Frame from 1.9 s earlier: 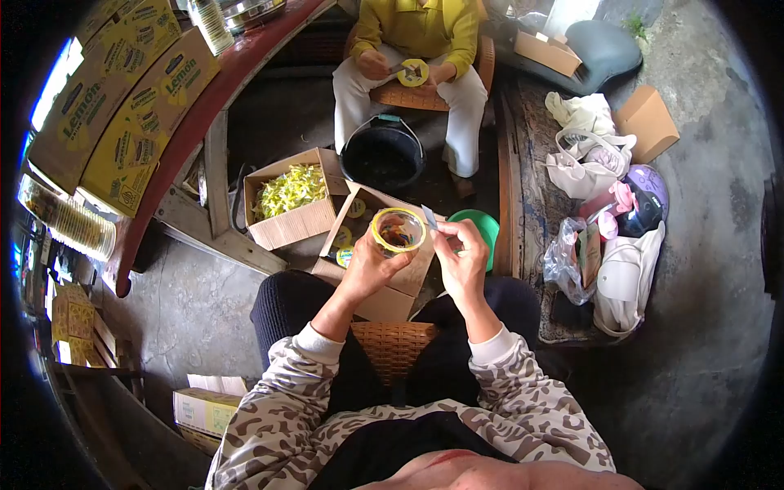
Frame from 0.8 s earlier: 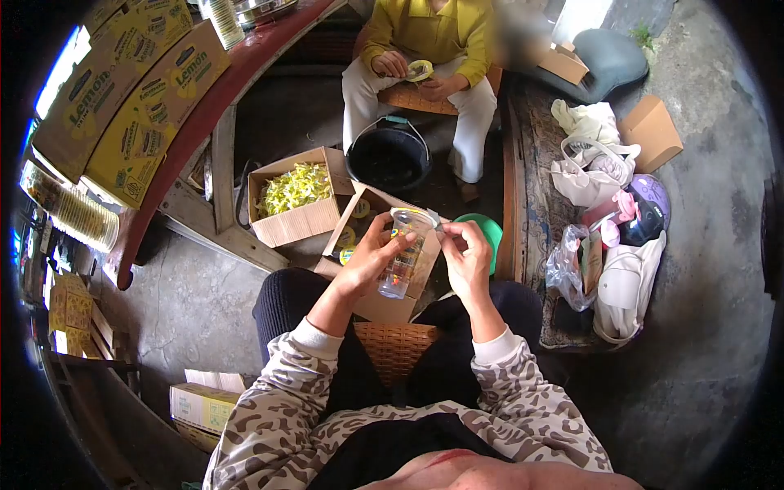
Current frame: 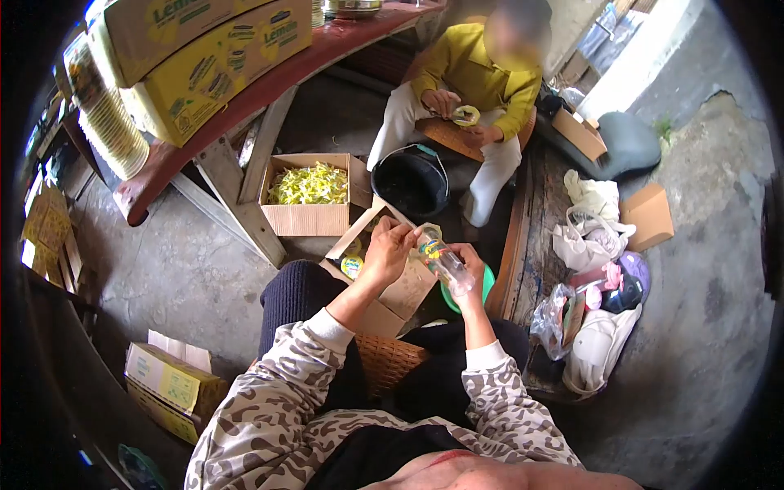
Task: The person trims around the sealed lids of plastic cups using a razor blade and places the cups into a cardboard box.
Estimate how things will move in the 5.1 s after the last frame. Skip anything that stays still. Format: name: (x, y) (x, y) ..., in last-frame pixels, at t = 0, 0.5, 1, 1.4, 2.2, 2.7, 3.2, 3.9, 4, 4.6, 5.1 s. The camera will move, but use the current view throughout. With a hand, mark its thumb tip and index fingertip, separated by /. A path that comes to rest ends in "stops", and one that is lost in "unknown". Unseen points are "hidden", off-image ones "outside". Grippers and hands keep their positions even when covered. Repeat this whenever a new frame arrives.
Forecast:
clear printed plastic cup with yellow rim: (442, 261) (420, 236) (411, 232) (409, 235) (411, 245) (414, 243) (412, 244) (421, 257) (421, 254) (415, 242) (417, 245)
thin metal razor blade: (456, 221) (451, 201) (430, 233) (430, 235) (430, 239) (429, 229) stops
left hand: (416, 228)/(406, 236) (402, 215)/(396, 213) (414, 238)/(415, 229) (414, 241)/(412, 237) (412, 242)/(411, 236) (415, 244)/(415, 238) (411, 242)/(411, 238) (423, 248)/(422, 240) (421, 246)/(419, 238) (414, 245)/(417, 237) (414, 240)/(414, 232)
right hand: (441, 257)/(443, 251) (456, 212)/(459, 205) (436, 245)/(440, 243) (424, 248)/(427, 246) (432, 245)/(435, 241) (432, 241)/(436, 236) (427, 252)/(428, 245) (433, 244)/(435, 239) (438, 241)/(441, 237) (430, 248)/(433, 243) (437, 244)/(441, 240)

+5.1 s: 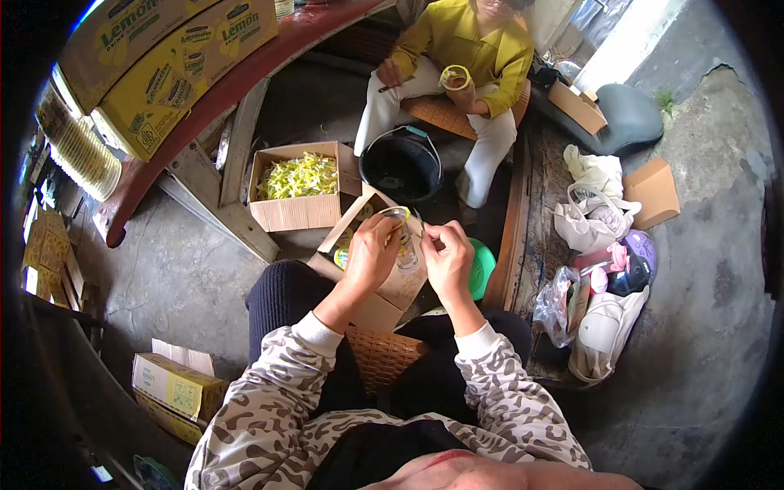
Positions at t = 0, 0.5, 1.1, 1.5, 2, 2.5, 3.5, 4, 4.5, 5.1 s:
clear printed plastic cup with yellow rim: (402, 238) (404, 236) (400, 239) (399, 235) (402, 236) (401, 235) (413, 241) (425, 243) (417, 240) (413, 242)
thin metal razor blade: (416, 222) (414, 225) (411, 229) (412, 229) (413, 228) (413, 228) (433, 216) (443, 210) (438, 211) (426, 222)
left hand: (399, 232)/(398, 223) (402, 236)/(402, 230) (397, 236)/(396, 227) (401, 237)/(401, 234) (406, 242)/(409, 236) (399, 234)/(399, 232) (411, 246)/(415, 237) (404, 226)/(406, 224) (406, 232)/(404, 226) (406, 239)/(409, 231)
right hand: (424, 235)/(428, 231) (420, 240)/(420, 236) (414, 239)/(419, 237) (417, 241)/(419, 236) (419, 236)/(422, 231) (418, 238)/(421, 236) (428, 230)/(432, 230) (447, 222)/(449, 218) (445, 223)/(448, 219) (433, 231)/(436, 231)

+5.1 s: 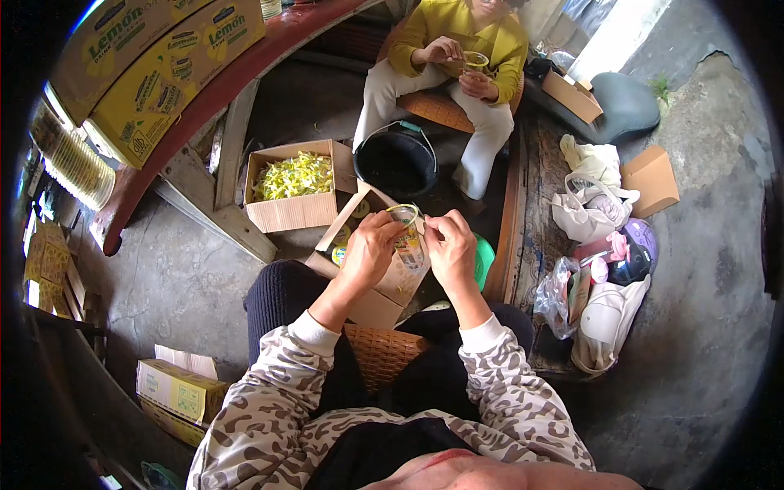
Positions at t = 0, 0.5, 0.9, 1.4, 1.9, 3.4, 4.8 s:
clear printed plastic cup with yellow rim: (408, 238) (419, 248) (426, 241) (410, 202) (394, 189) (398, 186) (398, 183)
thin metal razor blade: (420, 217) (432, 209) (440, 203) (433, 212) (413, 218) (414, 218) (421, 212)
left hand: (401, 235)/(403, 226) (410, 243)/(413, 234) (402, 223)/(401, 222) (372, 200)/(388, 206) (364, 202)/(379, 199) (370, 204)/(382, 209) (378, 209)/(387, 217)
right hand: (428, 226)/(431, 225) (431, 225)/(433, 223) (442, 215)/(442, 210) (437, 219)/(440, 215) (421, 228)/(424, 227) (420, 231)/(424, 227) (426, 226)/(430, 224)

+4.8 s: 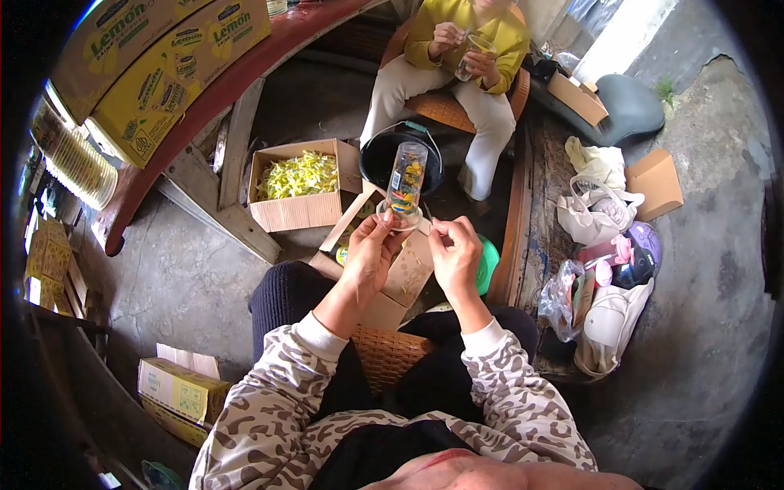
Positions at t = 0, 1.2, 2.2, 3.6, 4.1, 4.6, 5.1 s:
clear printed plastic cup with yellow rim: (405, 185) (395, 227) (389, 212) (406, 212) (423, 195) (411, 198) (398, 174)
thin metal razor blade: (429, 214) (438, 210) (419, 224) (434, 215) (463, 205) (454, 208) (462, 204)
left hand: (386, 211)/(394, 219) (378, 214)/(392, 212) (369, 208)/(384, 197) (377, 205)/(398, 209) (398, 218)/(397, 209) (396, 229)/(411, 215) (354, 192)/(341, 159)
right hand: (434, 229)/(437, 227) (444, 225)/(448, 219) (430, 236)/(431, 235) (441, 228)/(444, 225) (462, 216)/(463, 214) (455, 218)/(456, 213) (464, 216)/(466, 211)

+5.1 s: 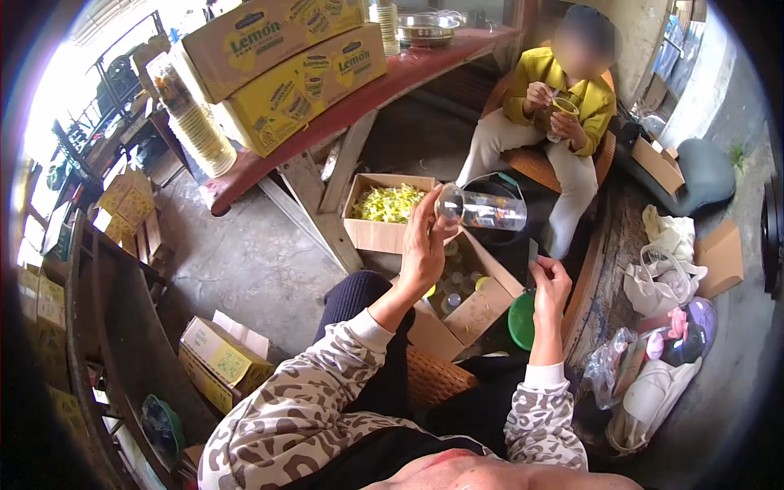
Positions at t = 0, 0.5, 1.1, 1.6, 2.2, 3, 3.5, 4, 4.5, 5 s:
clear printed plastic cup with yellow rim: (480, 211) (255, 81) (135, 38) (166, 79) (174, 83) stops
thin metal razor blade: (533, 251) (540, 253) (533, 255) (534, 254) (530, 256) (517, 272) (521, 276) (515, 275) (530, 267) (532, 263)
plastic cup with sealed yellow lemon lid: (428, 290) (428, 290) (428, 290) (428, 290) (428, 290) (428, 290) (428, 290) (430, 283) (472, 256) (487, 233)
left hand: (442, 220)/(437, 191) (282, 117)/(244, 104) (154, 50)/(127, 53) (192, 96)/(168, 102) (209, 101)/(172, 97) (440, 255)/(442, 247) (435, 297)/(429, 274) (438, 298)/(427, 268) (475, 258)/(469, 233) (480, 216)/(469, 185)
right hand: (533, 262)/(536, 258) (541, 263)/(543, 260) (534, 265)/(537, 261) (535, 264)/(539, 262) (532, 266)/(536, 263) (524, 284)/(526, 281) (527, 285)/(528, 281) (522, 285)/(524, 282) (534, 280)/(536, 277) (534, 275)/(537, 274)

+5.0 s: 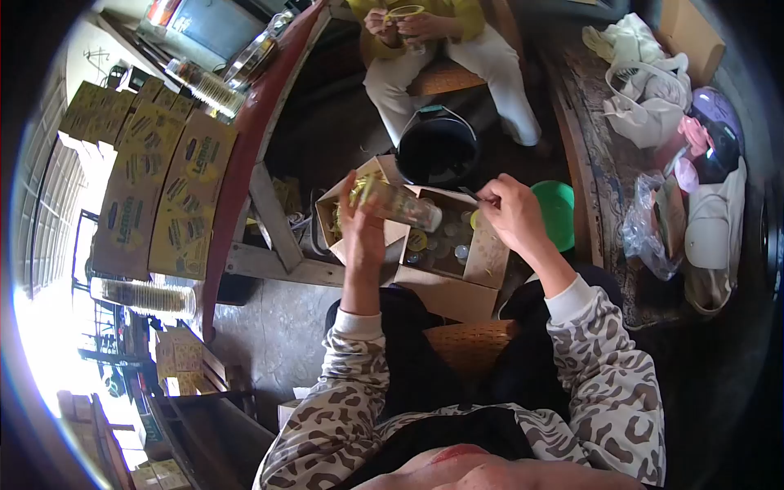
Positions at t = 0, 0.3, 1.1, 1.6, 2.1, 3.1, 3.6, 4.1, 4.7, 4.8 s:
thin metal razor blade: (470, 194) (462, 195) (451, 202) (448, 201) (454, 188) (447, 206) (441, 217) stops
plastic cup with sealed yellow lemon lid: (396, 203) (390, 213) (435, 219) (443, 224) (441, 236) (440, 220) (442, 222) stops
left hand: (370, 199)/(353, 172) (396, 210)/(380, 183) (453, 236)/(437, 197) (460, 232)/(443, 203) (427, 209)/(450, 206) (458, 234)/(440, 202) (461, 235)/(435, 200) stops
right hand: (481, 204)/(483, 201) (474, 203)/(476, 201) (465, 209)/(458, 204) (463, 211)/(457, 205) (469, 197)/(471, 192) (462, 209)/(460, 204) (459, 220)/(451, 216) stops

